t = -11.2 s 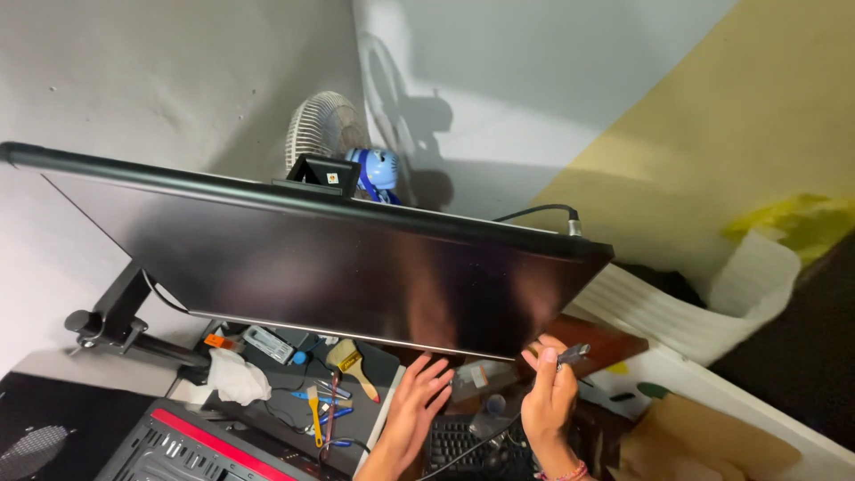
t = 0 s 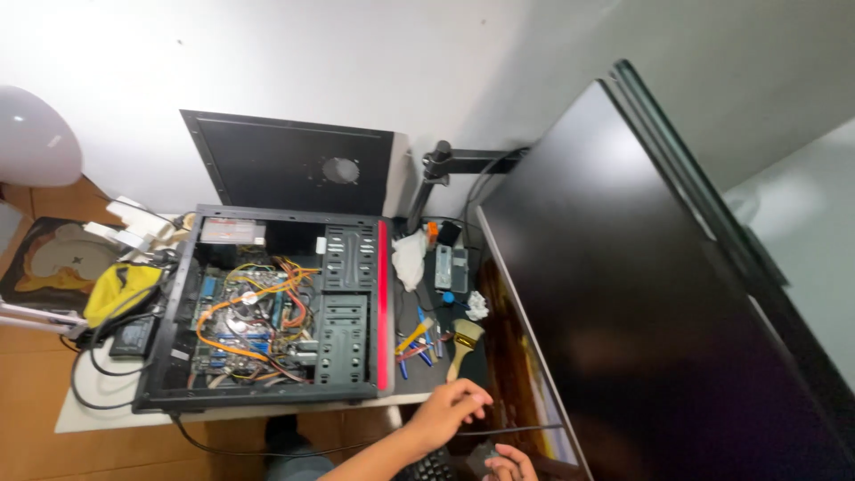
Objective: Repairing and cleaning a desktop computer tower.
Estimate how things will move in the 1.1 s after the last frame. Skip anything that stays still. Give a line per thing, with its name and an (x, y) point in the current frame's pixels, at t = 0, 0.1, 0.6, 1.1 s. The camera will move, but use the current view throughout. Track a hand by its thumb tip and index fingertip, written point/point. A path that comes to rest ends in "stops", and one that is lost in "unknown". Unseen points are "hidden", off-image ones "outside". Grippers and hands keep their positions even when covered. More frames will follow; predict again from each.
black video cable: (361, 445) (317, 456) hidden hidden
left hand: (480, 398)/(488, 403) (432, 385)/(439, 387) (197, 343)/(181, 317) (197, 367)/(188, 338)
right hand: (499, 461)/(501, 449) (485, 456)/(488, 444) (403, 378)/(433, 345) (407, 372)/(435, 338)

